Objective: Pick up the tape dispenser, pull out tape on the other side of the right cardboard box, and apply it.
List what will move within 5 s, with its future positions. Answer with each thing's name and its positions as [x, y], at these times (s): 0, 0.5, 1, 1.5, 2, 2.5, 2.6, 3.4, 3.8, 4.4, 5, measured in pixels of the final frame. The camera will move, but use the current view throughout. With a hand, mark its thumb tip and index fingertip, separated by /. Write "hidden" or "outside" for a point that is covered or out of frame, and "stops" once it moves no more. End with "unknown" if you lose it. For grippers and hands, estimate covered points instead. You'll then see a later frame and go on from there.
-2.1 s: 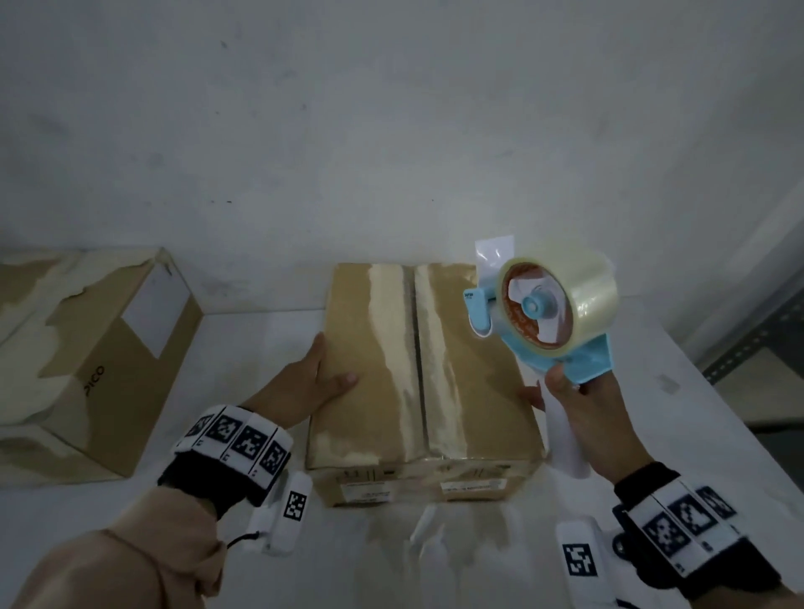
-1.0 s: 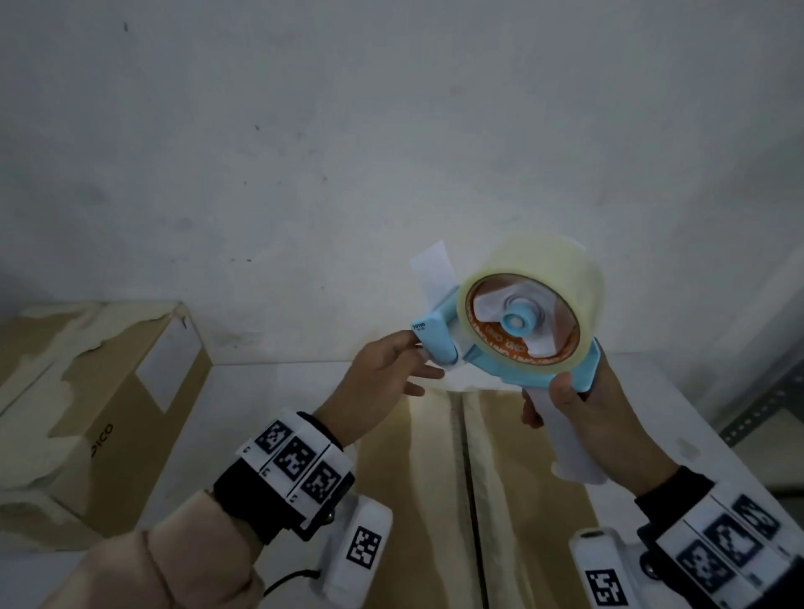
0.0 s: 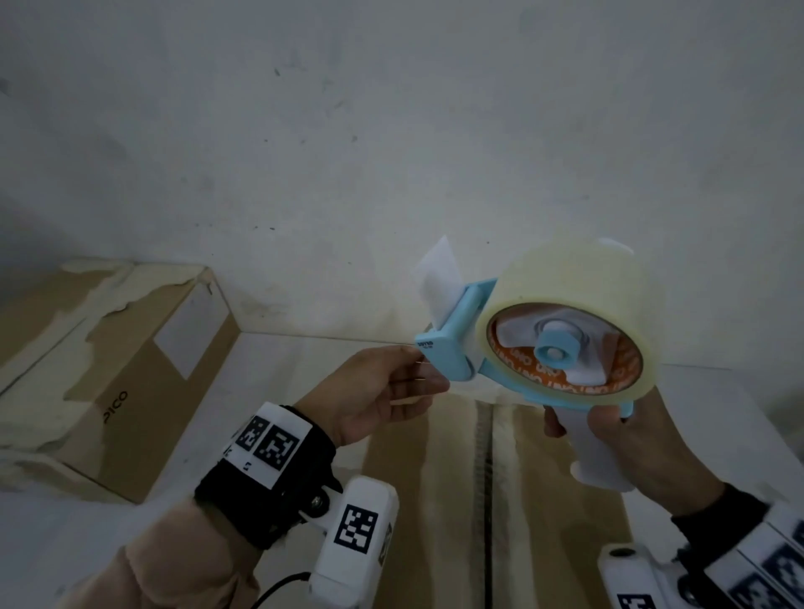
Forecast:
blue tape dispenser with clear tape roll: [558, 342] [546, 361] [510, 358] [505, 335] [477, 337] [443, 344] [442, 343] [447, 342] [448, 343] [453, 349] [458, 352]
brown cardboard box with dark centre seam: [490, 515] [490, 515] [490, 515] [490, 515] [490, 515] [490, 515] [490, 515] [490, 515] [490, 515] [472, 521] [461, 529]
left hand: [421, 347]/[442, 356] [428, 377]/[436, 380] [415, 373]/[415, 375] [393, 354]/[389, 361] [381, 354]/[379, 361] [367, 366]/[366, 373] [367, 367]/[366, 373] [387, 389]/[385, 415] [387, 387]/[387, 390] [408, 411]/[400, 371] [414, 426]/[405, 363]
right hand: [592, 394]/[550, 354] [593, 422]/[554, 351] [546, 422]/[557, 323] [565, 371]/[551, 322] [527, 378]/[511, 324] [487, 389]/[479, 330] [491, 384]/[479, 329] [482, 373]/[479, 336] [488, 380]/[482, 335] [487, 404]/[496, 356] [490, 398]/[498, 350]

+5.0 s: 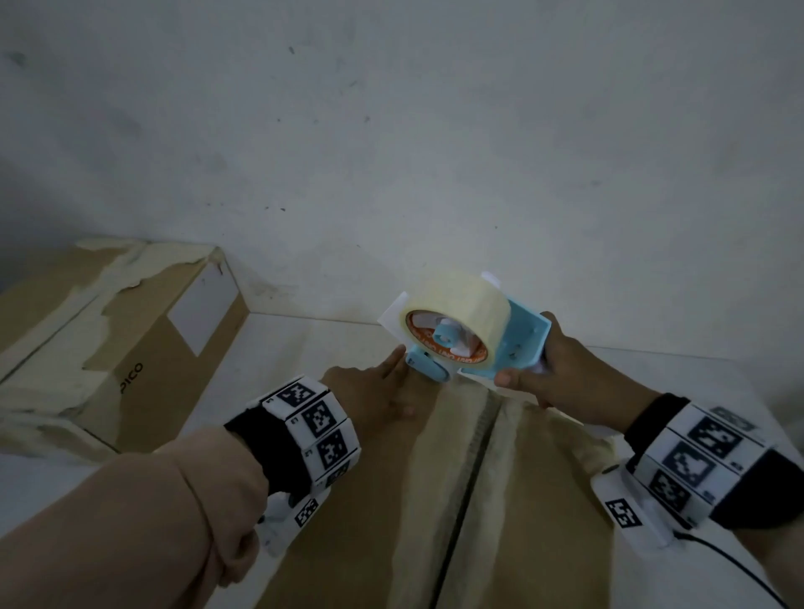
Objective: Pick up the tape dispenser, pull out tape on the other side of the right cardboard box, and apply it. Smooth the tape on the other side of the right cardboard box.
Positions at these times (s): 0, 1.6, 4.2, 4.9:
blue tape dispenser with clear tape roll: [465, 330] [712, 421] [698, 506] [625, 453]
brown cardboard box with dark centre seam: [462, 502] [432, 558] stops
left hand: [420, 402]/[411, 342] [451, 407]/[438, 359] [451, 402]/[450, 357] [455, 407]/[453, 360]
right hand: [495, 374]/[504, 329] outside/[746, 417] [717, 577]/[747, 526] [647, 525]/[648, 474]

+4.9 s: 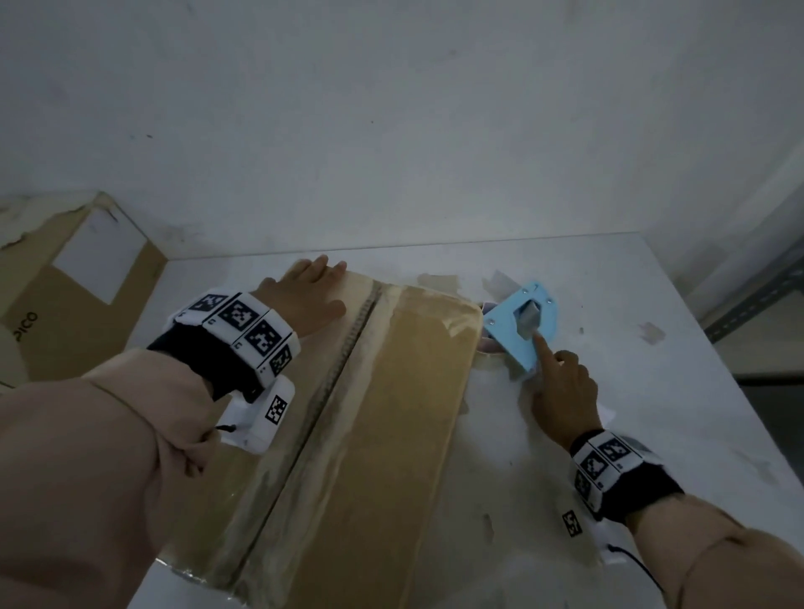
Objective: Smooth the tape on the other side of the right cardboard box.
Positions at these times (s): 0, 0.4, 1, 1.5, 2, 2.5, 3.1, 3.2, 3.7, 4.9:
brown cardboard box with dark centre seam: [317, 429] [319, 427] [322, 416] [337, 400] [339, 398] [343, 396] [338, 400] [340, 399] [345, 387] [340, 398]
left hand: [338, 303]/[339, 262] [341, 306]/[340, 265] [362, 294]/[369, 253] [385, 295]/[382, 293] [391, 292]/[379, 297] [362, 276]/[343, 297] [294, 273]/[274, 245] [290, 281]/[280, 272] [306, 272]/[298, 287] [308, 284]/[339, 262]
right hand: [537, 382]/[541, 340] [453, 341]/[488, 293] [433, 302]/[442, 260] [392, 303]/[412, 287] [392, 301]/[399, 282] [408, 304]/[446, 339] [433, 319]/[472, 305] [429, 313]/[461, 303] [428, 307]/[441, 281] [414, 298]/[416, 311]

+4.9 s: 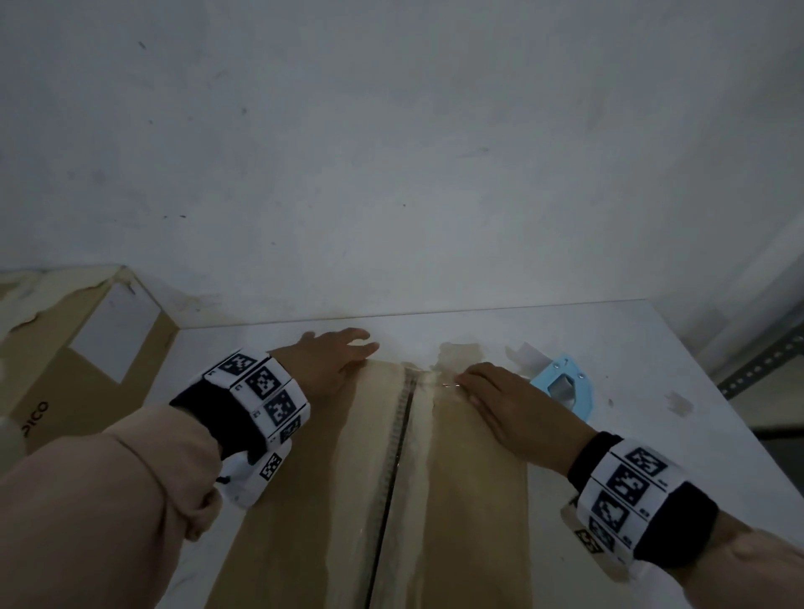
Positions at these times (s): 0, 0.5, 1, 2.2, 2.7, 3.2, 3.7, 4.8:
brown cardboard box with dark centre seam: [389, 496] [382, 521] [367, 482] [368, 489] [359, 480] [297, 447] [242, 415] [137, 387]
left hand: [346, 367]/[374, 340] [355, 440]/[369, 380] [375, 505]/[366, 424] [370, 388]/[369, 344] [354, 465]/[352, 407] [342, 511]/[308, 420] [249, 447]/[250, 386] [176, 399]/[161, 358]
right hand: [465, 387]/[459, 394] [440, 459]/[431, 395] [382, 416]/[383, 352] [433, 393]/[437, 342] [381, 415]/[408, 352] [348, 376]/[384, 333] [297, 426]/[330, 364] [214, 368]/[260, 323]

